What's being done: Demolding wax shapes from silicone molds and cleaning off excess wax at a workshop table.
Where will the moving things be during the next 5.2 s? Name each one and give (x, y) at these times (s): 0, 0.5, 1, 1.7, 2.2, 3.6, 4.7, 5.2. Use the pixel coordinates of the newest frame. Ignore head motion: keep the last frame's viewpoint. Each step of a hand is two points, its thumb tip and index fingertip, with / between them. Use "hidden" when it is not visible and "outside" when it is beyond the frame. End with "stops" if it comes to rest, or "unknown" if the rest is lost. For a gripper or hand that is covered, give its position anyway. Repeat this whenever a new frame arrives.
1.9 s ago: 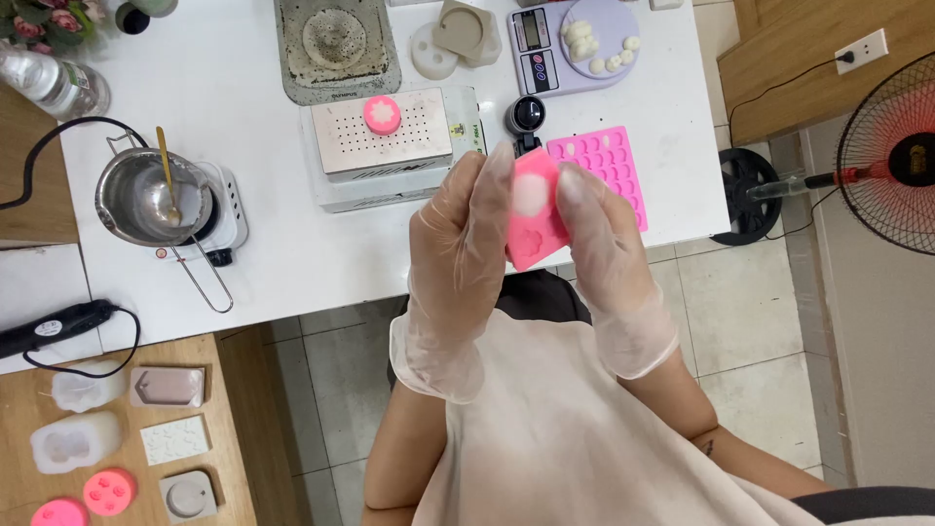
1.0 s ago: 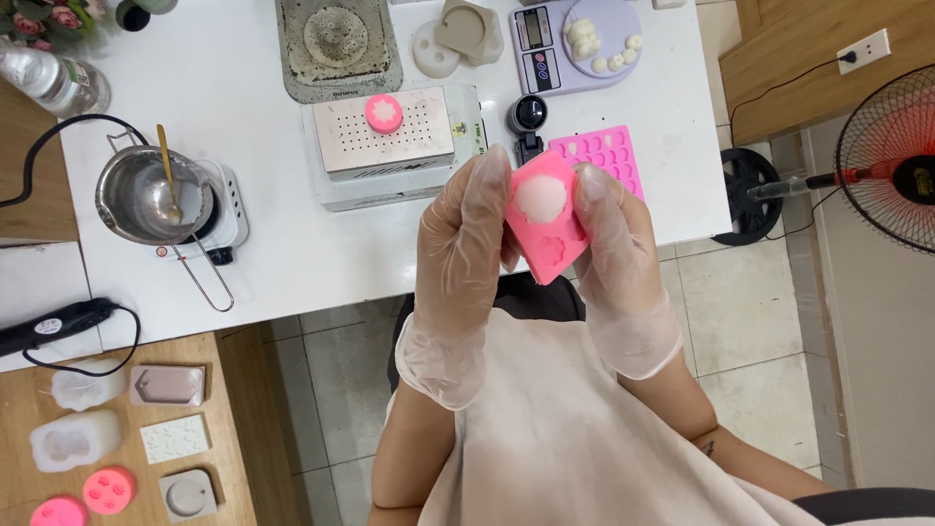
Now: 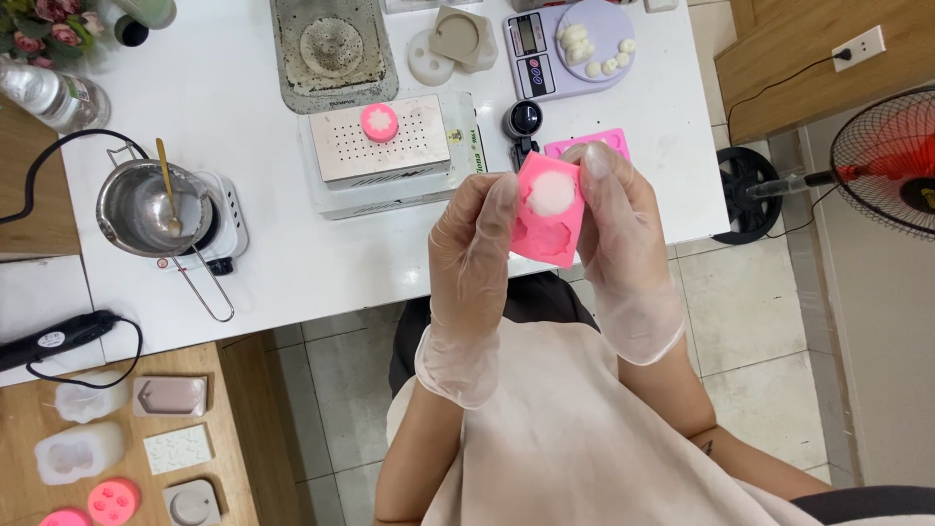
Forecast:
rectangular pink flower mold: (548, 213) (542, 211) (538, 226) (531, 168) (535, 171) (536, 145) (557, 131) (525, 137)
white wax flower: (551, 193) (545, 190) (551, 214) (557, 181) (562, 182) (548, 171) (553, 161) (510, 178)
left hand: (509, 181)/(531, 194) (505, 176)/(528, 196) (522, 183)/(528, 188) (527, 180)/(524, 180) (523, 183)/(520, 176) (540, 193)/(539, 194) (518, 175)/(540, 169) (488, 156)/(505, 169)
right hand: (594, 161)/(565, 195) (588, 158)/(559, 196) (559, 166)/(551, 190) (598, 143)/(586, 168) (607, 146)/(588, 173) (586, 134)/(576, 170) (581, 156)/(570, 166) (531, 180)/(535, 170)

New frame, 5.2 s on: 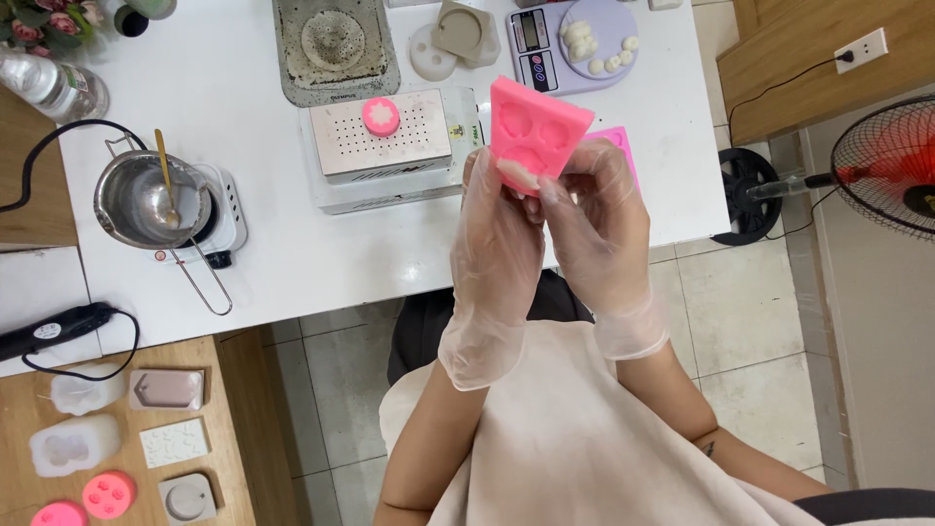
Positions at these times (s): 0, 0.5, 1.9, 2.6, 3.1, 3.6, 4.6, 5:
rectangular pink flower mold: (535, 133) (586, 101) (509, 42) (463, 38) stops
white wax flower: (517, 175) (514, 203) (393, 228) (454, 185) (513, 207) (515, 210) (635, 44) (592, 42)
left hand: (496, 152)/(513, 166) (473, 161)/(528, 137) (330, 187)/(384, 147) (368, 136)/(445, 92) (515, 185)/(530, 137) (465, 166)/(508, 153) (478, 175)/(522, 167) (489, 148)/(527, 145)
right hand: (538, 178)/(543, 167) (573, 150)/(583, 145) (525, 58)/(527, 47) (528, 36)/outside (509, 208)/(511, 149) (507, 216)/(521, 195) (654, 35)/(648, 49) (601, 25)/(606, 31)

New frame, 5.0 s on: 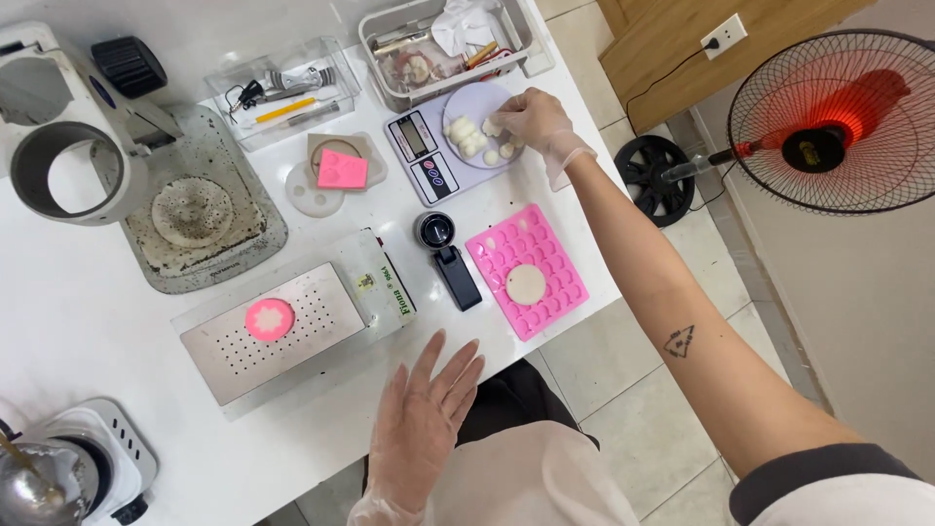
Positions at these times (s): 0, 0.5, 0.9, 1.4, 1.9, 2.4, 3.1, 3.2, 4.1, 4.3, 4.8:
round white wax disc: (524, 283) (524, 283) (524, 283) (524, 283) (527, 295) (516, 298) (495, 284) (484, 278) (355, 293) (352, 294) (331, 302)
left hand: (401, 370)/(446, 334) (398, 374)/(444, 341) (394, 408)/(440, 369) (362, 488)/(380, 432) (322, 468)/(297, 430) (345, 491)/(333, 459) (377, 477)/(375, 446) (376, 476)/(374, 444) (379, 469)/(380, 438) (376, 472)/(378, 442) (380, 461)/(380, 433)
right hand: (495, 121)/(503, 123) (515, 103)/(519, 99) (540, 272)/(552, 233) (523, 331)/(544, 292) (513, 322)/(533, 282) (515, 305)/(530, 286) (502, 290)/(512, 276) (491, 283)/(499, 269) (360, 284)/(357, 265) (358, 277)/(360, 259) (348, 298)/(361, 273)

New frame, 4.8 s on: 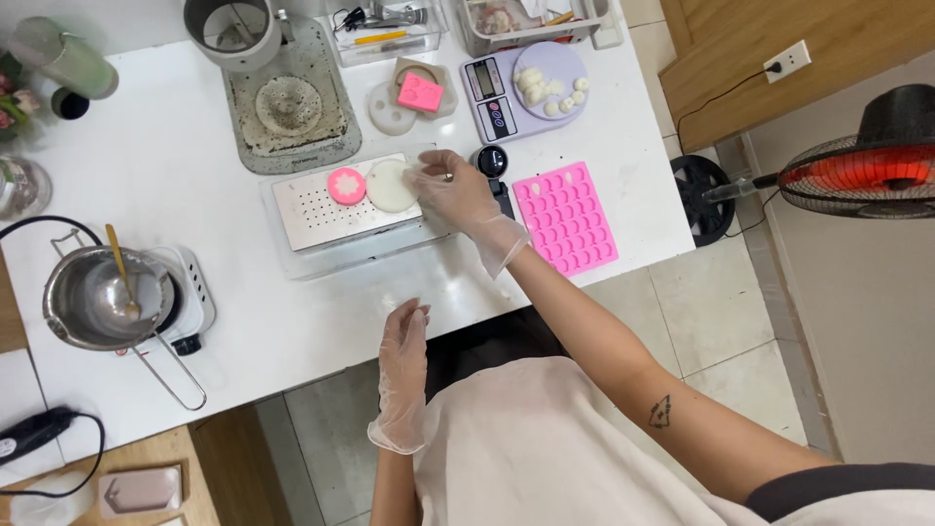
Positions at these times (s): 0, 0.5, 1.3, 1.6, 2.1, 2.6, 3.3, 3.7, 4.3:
round white wax disc: (392, 186) (446, 138) (539, 46) (527, 46) (543, 58) stops
round pink mold with wax star shape: (346, 186) (346, 186) (346, 186) (346, 186) (346, 186) (346, 186) (370, 196) (471, 279) (469, 278)
left hand: (418, 313)/(417, 300) (425, 309)/(426, 296) (442, 280)/(442, 273) (442, 281)/(442, 274) (443, 283)/(442, 274) (394, 258)/(363, 235) (405, 206)/(364, 174) (497, 321)/(473, 245) (465, 309)/(450, 247)
right hand: (410, 177)/(420, 166) (466, 124)/(469, 128) (548, 35)/(550, 38) (545, 38)/(545, 38) (586, 68)/(588, 62) (543, 234)/(559, 215) (475, 272)/(465, 255) (509, 247)/(492, 247) (509, 252)/(496, 249)

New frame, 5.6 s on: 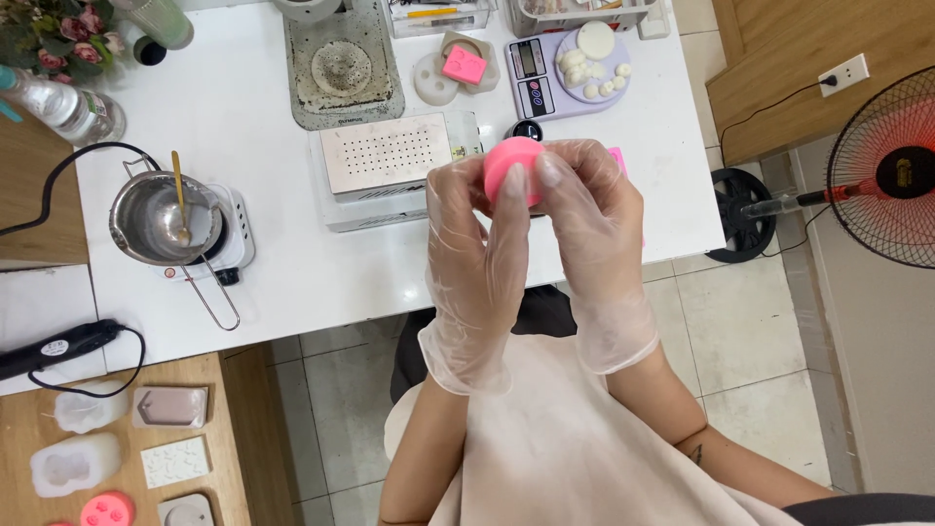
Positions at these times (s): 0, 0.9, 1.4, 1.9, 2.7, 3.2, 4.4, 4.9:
round pink mold with wax star shape: (516, 171) (523, 188) (507, 194) (517, 205) (513, 201) (511, 200) (513, 196) (460, 205)
left hand: (526, 173)/(508, 164) (541, 190)/(518, 194) (500, 176)/(511, 202) (490, 181)/(502, 208) (481, 177)/(505, 214) (472, 176)/(495, 211) (498, 185)/(516, 227) (433, 200)/(462, 237)
right hand: (544, 155)/(533, 172) (556, 167)/(533, 190) (523, 179)/(525, 198) (539, 178)/(524, 206) (532, 179)/(523, 211) (539, 176)/(525, 212) (522, 165)/(519, 197) (471, 167)/(472, 200)

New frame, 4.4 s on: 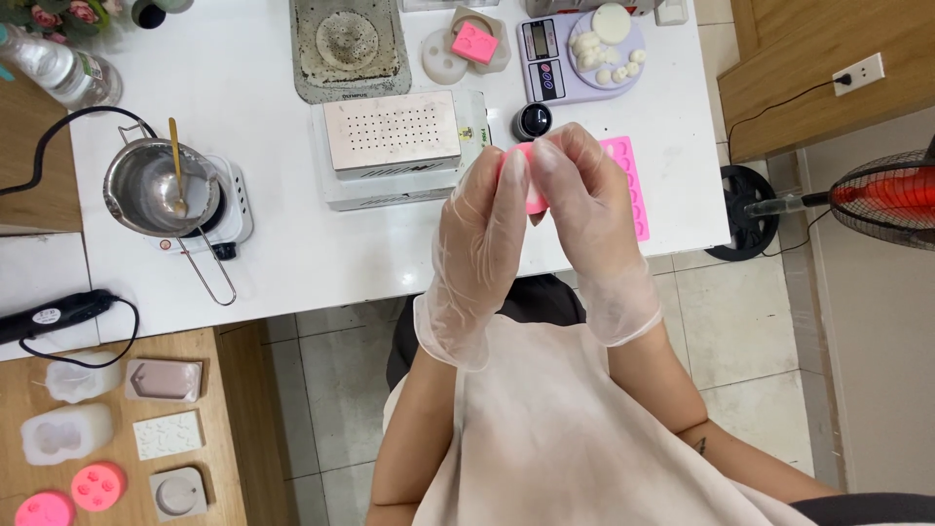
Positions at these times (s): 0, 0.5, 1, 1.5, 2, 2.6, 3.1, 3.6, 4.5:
round pink mold with wax star shape: (526, 177) (472, 184) (426, 208) (425, 221) (438, 217) (438, 196) (441, 187) (465, 194) (474, 183)
left hand: (513, 163)/(527, 209) (443, 176)/(471, 217) (398, 194)/(425, 233) (386, 202)/(417, 232) (393, 192)/(430, 227) (396, 185)/(434, 206) (425, 186)/(443, 201) (426, 182)/(459, 212) (444, 213)/(427, 152)
right hand: (536, 145)/(530, 179) (483, 146)/(481, 181) (427, 178)/(439, 214) (437, 183)/(444, 222) (454, 175)/(449, 206) (458, 158)/(456, 190) (455, 170)/(452, 194) (491, 162)/(476, 196) (488, 163)/(487, 200)

